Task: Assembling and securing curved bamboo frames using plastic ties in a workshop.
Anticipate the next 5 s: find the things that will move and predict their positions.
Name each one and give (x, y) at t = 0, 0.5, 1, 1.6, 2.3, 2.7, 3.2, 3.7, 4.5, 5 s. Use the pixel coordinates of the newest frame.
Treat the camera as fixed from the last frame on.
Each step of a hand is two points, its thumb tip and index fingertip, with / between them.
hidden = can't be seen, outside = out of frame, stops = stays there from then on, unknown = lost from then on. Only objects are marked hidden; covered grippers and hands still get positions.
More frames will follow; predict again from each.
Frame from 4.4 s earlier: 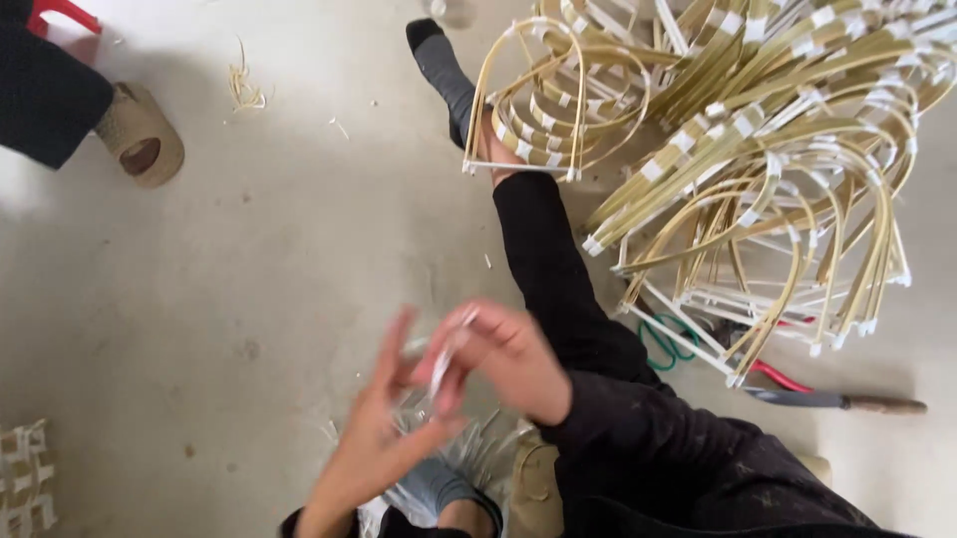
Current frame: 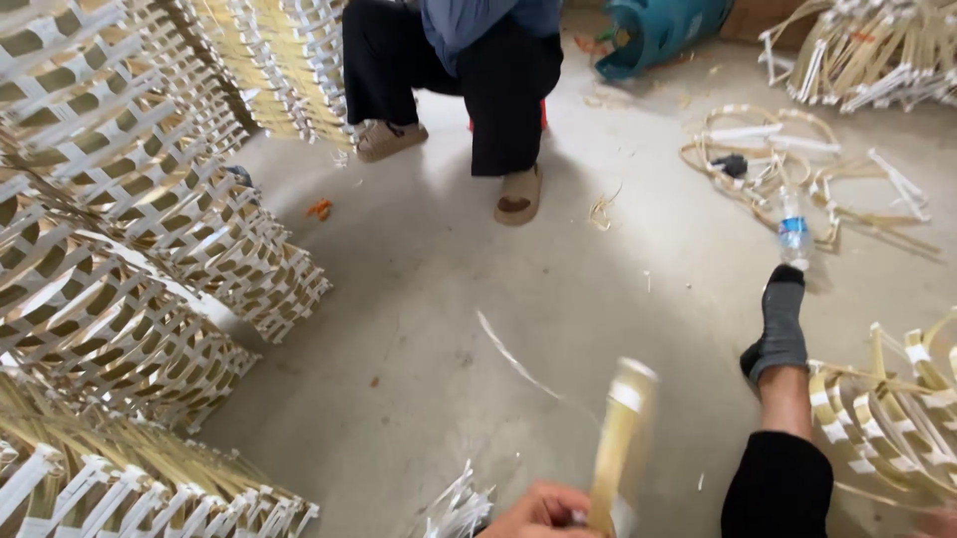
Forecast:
arched bamboo frame: (621, 448) (639, 462) (657, 475) (631, 460) (580, 478) (594, 475) stops
arched bamboo frame: hidden hidden hidden hidden hidden hidden hidden (909, 451) (783, 434) (583, 462)
clear plastic tie strip: (520, 366) (573, 452) (621, 528) (637, 451) (574, 471) (584, 468) (561, 455) (585, 461) stops
clear plastic tie strip: hidden hidden (620, 527) (637, 450) (575, 467) (585, 460) (569, 452) (587, 455) stops

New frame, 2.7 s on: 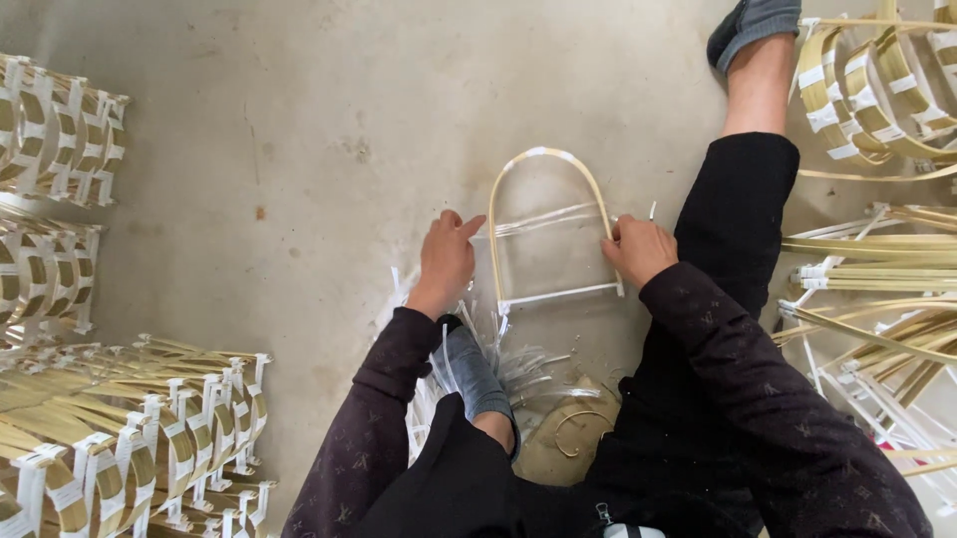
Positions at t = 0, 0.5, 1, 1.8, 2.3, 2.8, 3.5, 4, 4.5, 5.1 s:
arched bamboo frame: hidden hidden (949, 94) (805, 150) (538, 225) (553, 236) stops
arched bamboo frame: hidden hidden hidden hidden hidden (901, 105) (604, 253) (554, 228) stops
clear plastic tie strip: (541, 224) (514, 221) (538, 224) stops
clear plastic tie strip: (541, 217) (522, 217) (538, 218) stops
left hand: (465, 241)/(483, 217) (455, 239)/(478, 227) (507, 250)/(507, 223) (499, 244)/(496, 222) (494, 238)/(483, 214) (491, 240)/(480, 203) (479, 214)/(507, 230) (494, 251)/(488, 211) (503, 246)/(489, 211) (498, 243)/(485, 211)
right hand: (605, 243)/(619, 238) (603, 242)/(617, 240) (733, 155)/(768, 127) (853, 284)/(871, 260) (618, 275)/(608, 243) outside (675, 147)/(669, 137) (758, 101)/(783, 77) (835, 165)/(851, 163) (917, 116)/outside

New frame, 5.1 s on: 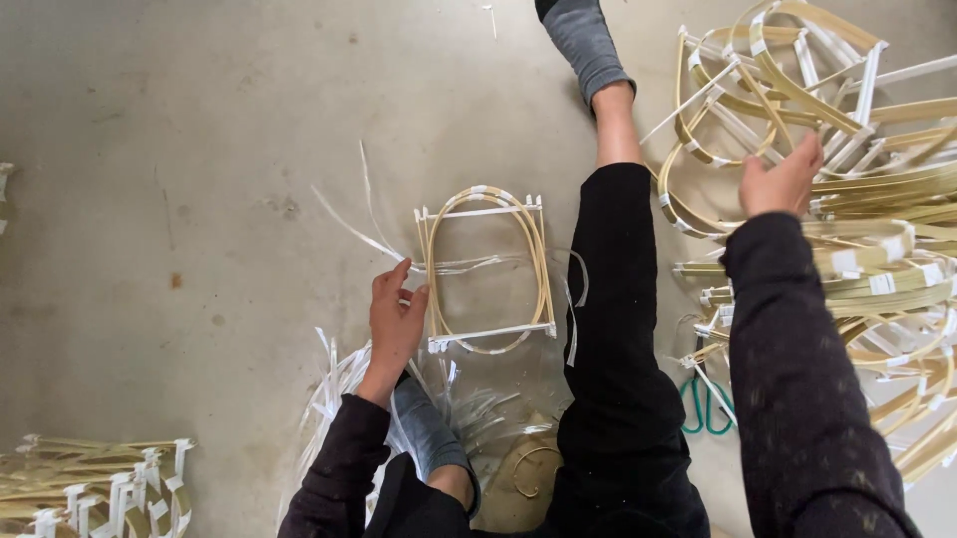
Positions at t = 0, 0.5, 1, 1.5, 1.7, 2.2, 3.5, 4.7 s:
arched bamboo frame: (815, 75) (811, 85) (802, 113) (479, 267) (480, 270) (480, 270) hidden hidden
arched bamboo frame: hidden hidden hidden hidden hidden (768, 173) (478, 254) (475, 270)
arched bamboo frame: hidden hidden hidden hidden hidden hidden (742, 96) (469, 280)
left hand: (426, 289)/(410, 258) (421, 289)/(407, 262) (434, 296)/(419, 267) (416, 274)/(412, 255) (432, 279)/(413, 253) (431, 283)/(413, 254) (420, 285)/(409, 250) (339, 387)/(309, 355)
right hand: (751, 157)/(805, 131) (792, 172)/(804, 162) (890, 193)/(860, 194) (558, 288)/(558, 286) (654, 219)/(669, 200) (817, 194)/(828, 170) (734, 157)/(736, 158) (717, 120)/(819, 40)

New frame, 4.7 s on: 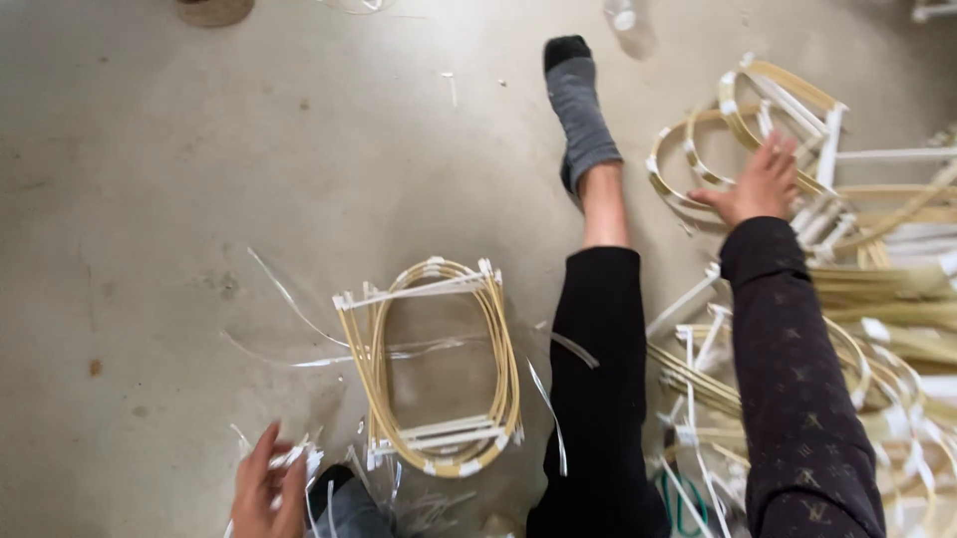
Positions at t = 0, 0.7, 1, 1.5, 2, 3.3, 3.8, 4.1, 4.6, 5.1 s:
arched bamboo frame: (740, 149) (759, 169) (721, 219) (463, 445) (467, 356) (459, 345) (421, 372) (421, 372) hidden hidden
arched bamboo frame: (755, 138) (767, 167) (729, 211) (443, 448) (266, 395) (379, 347) (436, 439) (427, 446) (429, 374) (431, 372)
arched bamboo frame: (778, 120) (792, 154) (746, 193) (439, 447) (271, 405) (362, 338) (428, 411) (373, 462) (245, 463) (429, 377)
left hand: (300, 465)/(272, 430) (315, 437)/(292, 400) (364, 412)/(315, 357) (385, 400)/(401, 363) (271, 397)/(299, 364) (361, 363)/(384, 359) (365, 393)/(369, 350) (300, 438)/(328, 356) (216, 455)/(241, 376) (371, 376)/(362, 319)
right hand: (689, 195)/(781, 127) (697, 210)/(711, 194) (805, 235)/(789, 226) (508, 381)/(471, 368) (527, 256)/(506, 261) (505, 372)/(518, 324) (534, 469)/(483, 427) (526, 537)/(488, 482) (513, 381)/(496, 383) (533, 391)/(515, 355)

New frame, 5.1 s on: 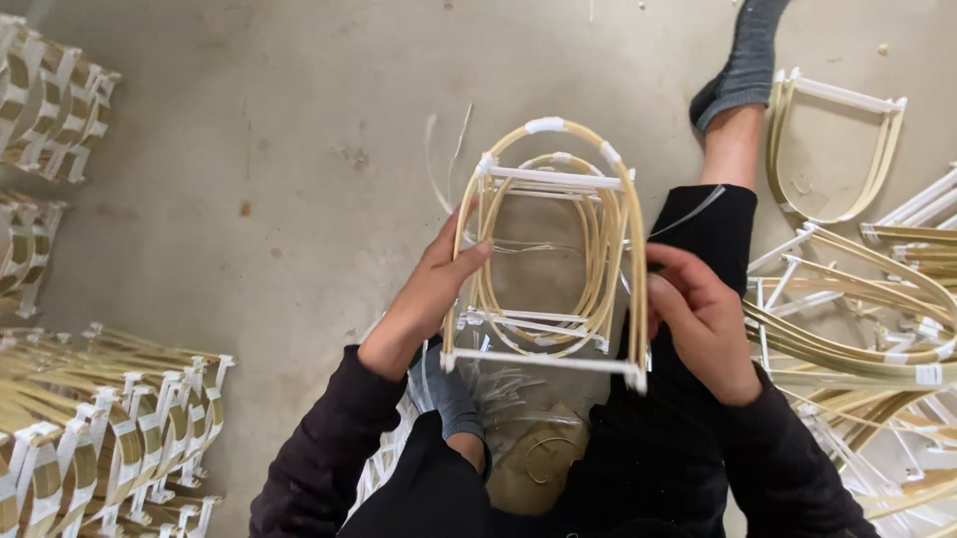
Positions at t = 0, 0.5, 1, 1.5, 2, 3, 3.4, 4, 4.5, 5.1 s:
arched bamboo frame: (833, 146) (833, 146) (791, 164) (883, 90) (550, 247) (546, 240) (550, 235) (561, 229) stops
clear plastic tie strip: (516, 248) (516, 248) (516, 248) (516, 248) (516, 248) (516, 248) (516, 248) (417, 191) (367, 241) (425, 203)
left hand: (487, 248)/(479, 198) (470, 250)/(447, 202) (446, 256)/(440, 219) (435, 254)/(432, 220) (469, 246)/(469, 208) (439, 225)/(450, 217) (457, 232)/(476, 237) (460, 234)/(456, 224) (444, 256)/(448, 258) (446, 237)/(447, 234)
right hand: (649, 288)/(633, 253) (768, 183)/(787, 163) (769, 233)/(778, 223) (854, 168)/(871, 169) (553, 376)/(552, 346) (642, 242)/(616, 224) (598, 254)/(583, 257) (738, 216)/(712, 204) (627, 197)/(611, 184) (533, 246)/(529, 231)

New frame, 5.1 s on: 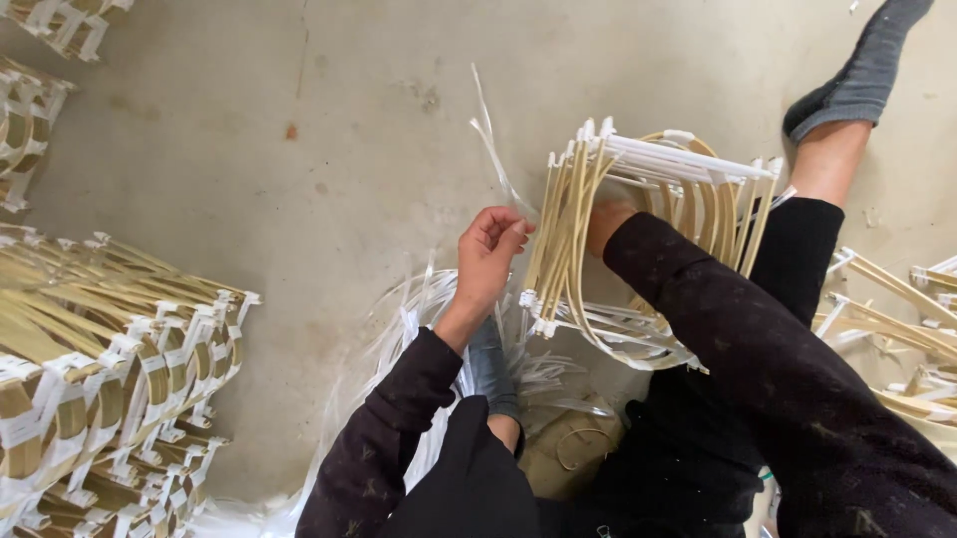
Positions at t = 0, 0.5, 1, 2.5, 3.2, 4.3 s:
clear plastic tie strip: (505, 182) (496, 188) (493, 187) (668, 320) (627, 250) (734, 275)
left hand: (520, 225)/(522, 222) (514, 228)/(518, 224) (513, 225)/(518, 222) (613, 282)/(627, 273) (518, 228)/(534, 231) (622, 244)/(620, 253)
right hand: (589, 246)/(586, 228) (601, 260)/(609, 257) (594, 230)/(582, 227) (608, 272)/(596, 261) (654, 211)/(640, 224) (652, 242)/(640, 215)

